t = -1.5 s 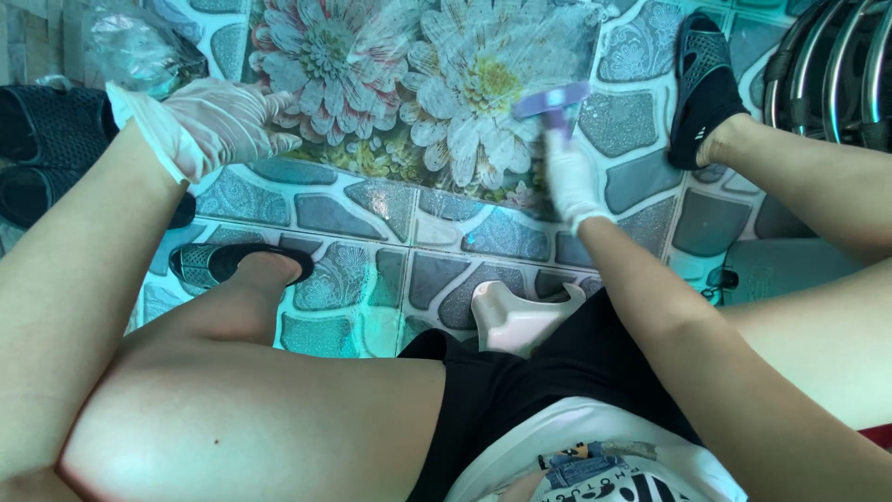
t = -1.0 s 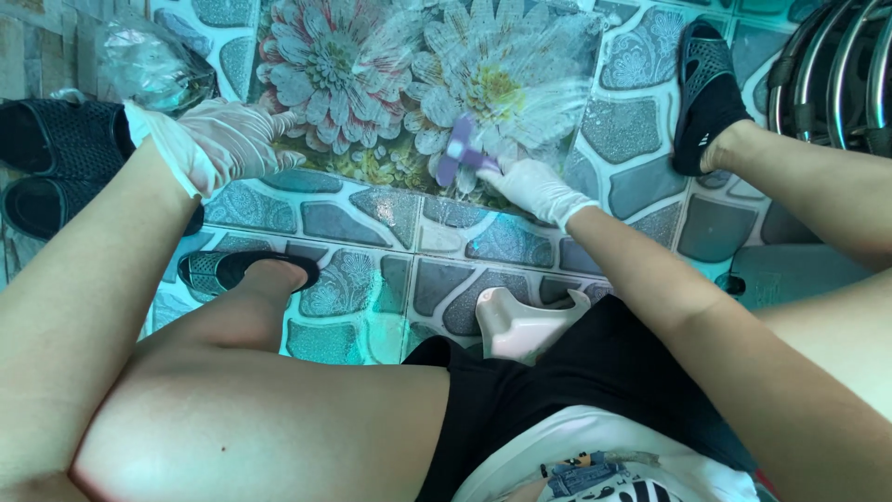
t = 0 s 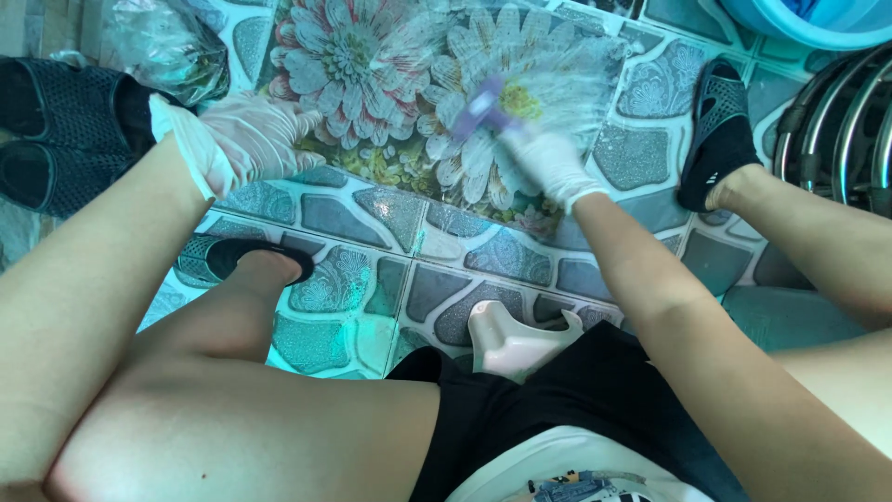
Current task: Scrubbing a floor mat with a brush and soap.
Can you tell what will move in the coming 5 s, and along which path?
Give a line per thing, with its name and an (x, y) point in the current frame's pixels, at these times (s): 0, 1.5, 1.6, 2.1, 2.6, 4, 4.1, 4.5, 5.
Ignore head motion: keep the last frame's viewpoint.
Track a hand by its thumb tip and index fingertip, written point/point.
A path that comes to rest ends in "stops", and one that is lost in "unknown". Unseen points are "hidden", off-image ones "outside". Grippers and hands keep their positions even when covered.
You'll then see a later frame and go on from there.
purple scrub brush: (484, 110) (476, 49) (517, 14) (455, 128) (494, 159) (355, 114) (294, 93) (445, 136) (371, 102)
left hand: (319, 165)/(314, 118) (335, 187)/(330, 137) (336, 187)/(330, 139) (341, 187)/(335, 147) (331, 171)/(320, 135) (325, 173)/(310, 168) (327, 171)/(307, 168) (318, 154)/(300, 151) (332, 162)/(318, 160)
right hand: (515, 139)/(519, 124) (493, 71)/(504, 80) (501, 48)/(501, 66) (468, 154)/(490, 142) (515, 179)/(527, 160) (379, 125)/(399, 108) (319, 109)/(347, 94) (468, 153)/(480, 130) (394, 116)/(412, 90)

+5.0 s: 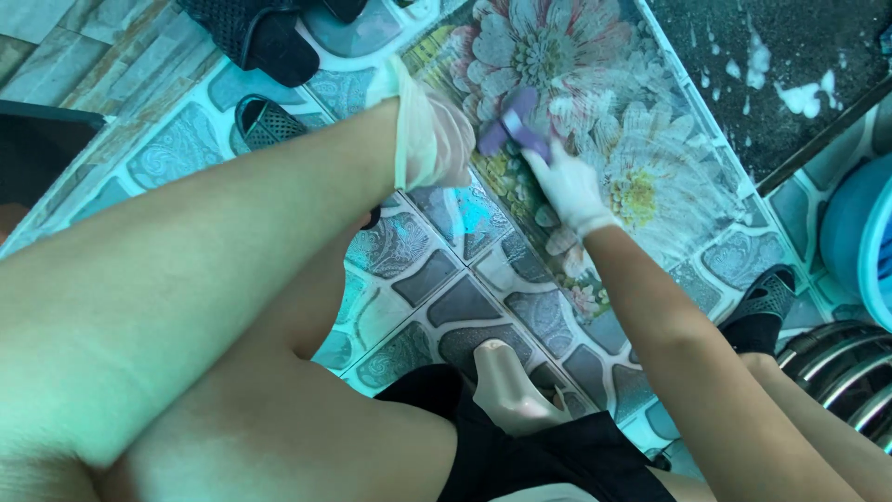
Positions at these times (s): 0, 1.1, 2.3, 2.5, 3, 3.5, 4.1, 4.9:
purple scrub brush: (513, 125) (540, 106) (526, 91) (575, 163) (540, 50) (549, 15) (604, 134) (674, 129)
left hand: (459, 170)/(443, 152) (509, 157)/(424, 99) (508, 167)/(426, 101) (508, 168)/(425, 100) (509, 169)/(426, 103) (506, 176)/(423, 109) stops
right hand: (526, 156)/(553, 141) (547, 137)/(567, 133) (536, 124)/(552, 112) (583, 184)/(600, 177) (551, 83)/(564, 82) (557, 45)/(568, 61) (610, 155)/(620, 163) (681, 148)/(691, 147)

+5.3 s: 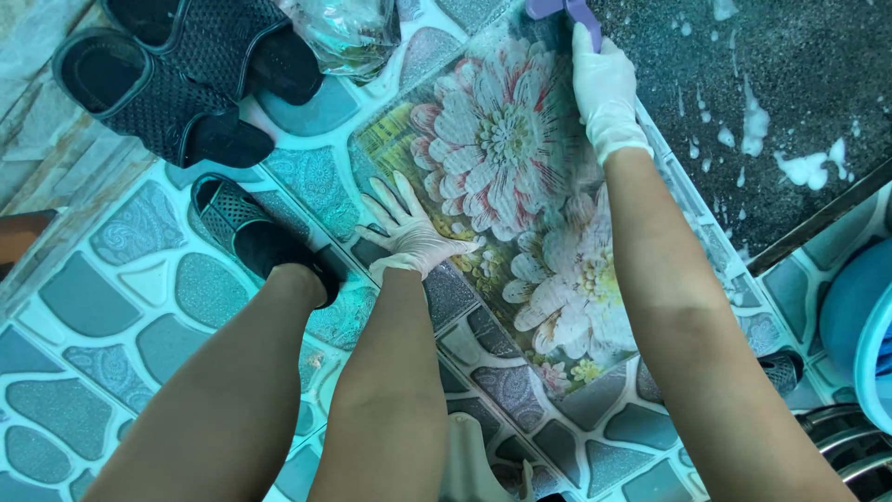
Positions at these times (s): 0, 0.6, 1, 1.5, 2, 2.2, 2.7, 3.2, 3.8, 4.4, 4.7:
purple scrub brush: (571, 6) (607, 78) (403, 139) (458, 62) (528, 21) (381, 132) (544, 11) (622, 158) (633, 139) (575, 28) (478, 74)
right hand: (584, 32)/(588, 56) (617, 104)/(623, 118) (434, 150)/(454, 142) (469, 119)/(463, 122) (517, 65)/(530, 82) (422, 167)/(420, 153) (559, 43)/(578, 50) (632, 184)/(640, 188) (639, 168)/(644, 165) (562, 41)/(556, 59) (507, 95)/(530, 102)

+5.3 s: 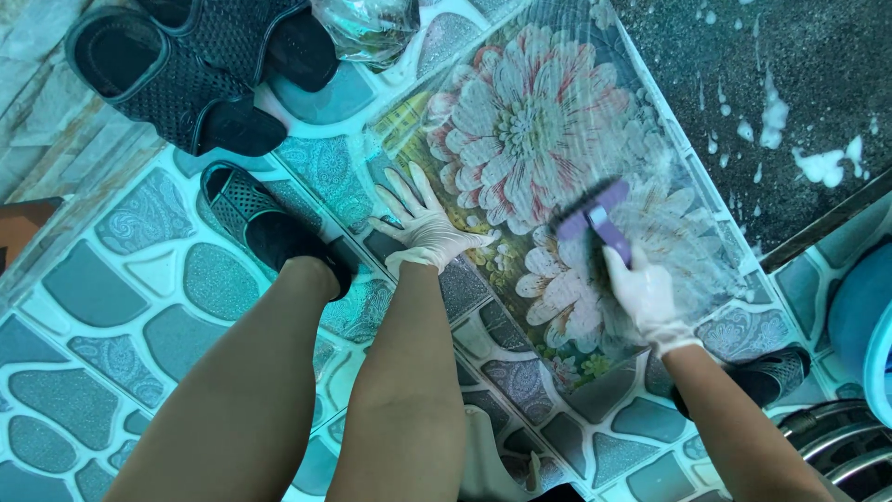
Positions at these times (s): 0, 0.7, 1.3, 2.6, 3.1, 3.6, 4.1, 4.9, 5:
purple scrub brush: (596, 216) (507, 198) (467, 134) (464, 148) (477, 161) (511, 158) (552, 150) (484, 202) (511, 197)
right hand: (606, 243)/(621, 235) (519, 236)/(535, 222) (489, 169)/(502, 164) (493, 166)/(511, 168) (509, 185)/(528, 182) (537, 186)/(551, 184) (569, 184)/(575, 192) (511, 228)/(517, 226) (536, 223)/(546, 222)

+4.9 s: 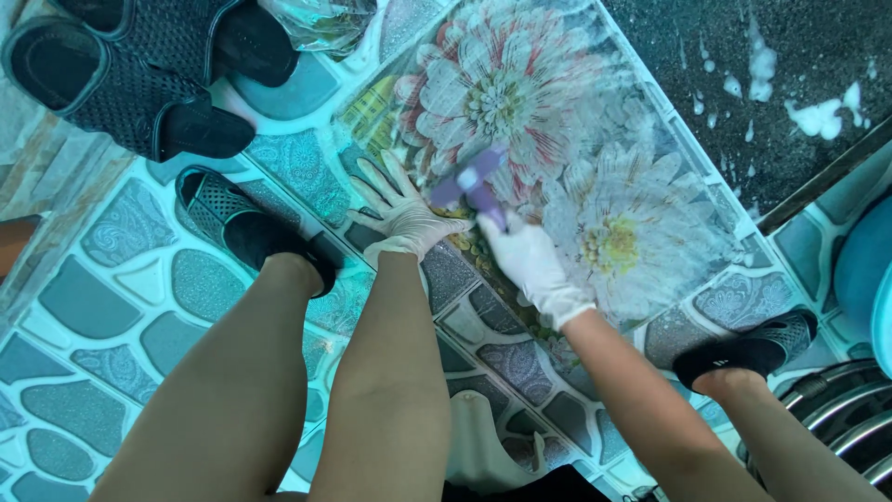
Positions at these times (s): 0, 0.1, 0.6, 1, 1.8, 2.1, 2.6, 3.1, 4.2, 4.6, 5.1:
purple scrub brush: (472, 181) (500, 173) (555, 149) (487, 190) (701, 249) (541, 195) (715, 240) (652, 86) (705, 254) (672, 292) (600, 328)
left hand: (479, 224)/(380, 153) (479, 223)/(380, 154) (478, 216)/(378, 151) (473, 223)/(377, 152) (477, 224)/(380, 146) (471, 208)/(407, 134) (566, 211)/(492, 126) (564, 210)/(487, 131) (507, 215)/(557, 165) (508, 387)/(568, 317) (505, 359)/(545, 282)
right hand: (501, 205)/(509, 203) (526, 197)/(539, 196) (565, 185)/(577, 198) (506, 220)/(515, 219) (670, 260)/(645, 272) (548, 228)/(545, 236) (715, 267)/(710, 274) (657, 120)/(625, 132) (684, 274)/(656, 265) (657, 306)/(625, 292) (597, 340)/(572, 333)

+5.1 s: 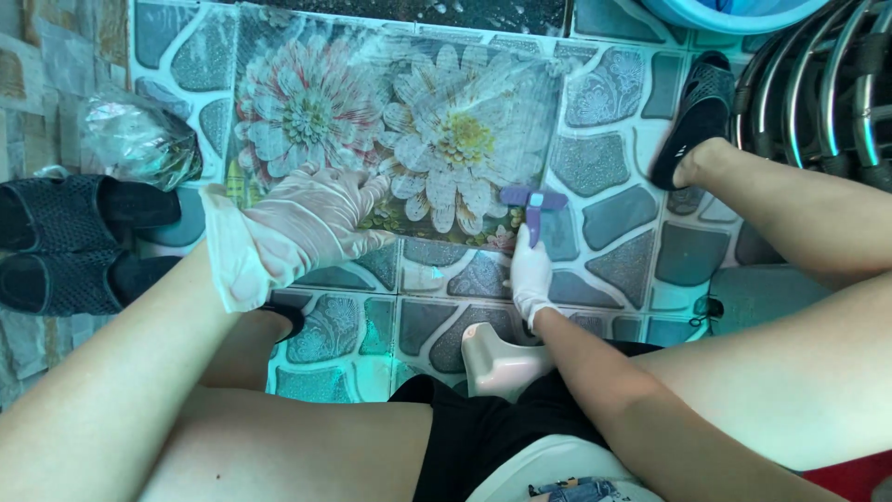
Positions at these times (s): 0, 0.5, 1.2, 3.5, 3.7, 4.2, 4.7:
purple scrub brush: (534, 204) (563, 83) (578, 38) (438, 206) (500, 203) (375, 202) (379, 195)
left hand: (384, 242)/(379, 179) (377, 236)/(365, 177) (380, 234)/(365, 171) (301, 188)/(303, 147) (312, 208)/(273, 147) (310, 176)/(297, 166) (302, 217)/(260, 161)
right hand: (531, 211)/(527, 227) (558, 102)/(544, 139) (571, 63)/(562, 100) (453, 223)/(475, 207) (505, 219)/(523, 199) (389, 221)/(414, 206) (391, 212)/(415, 194)

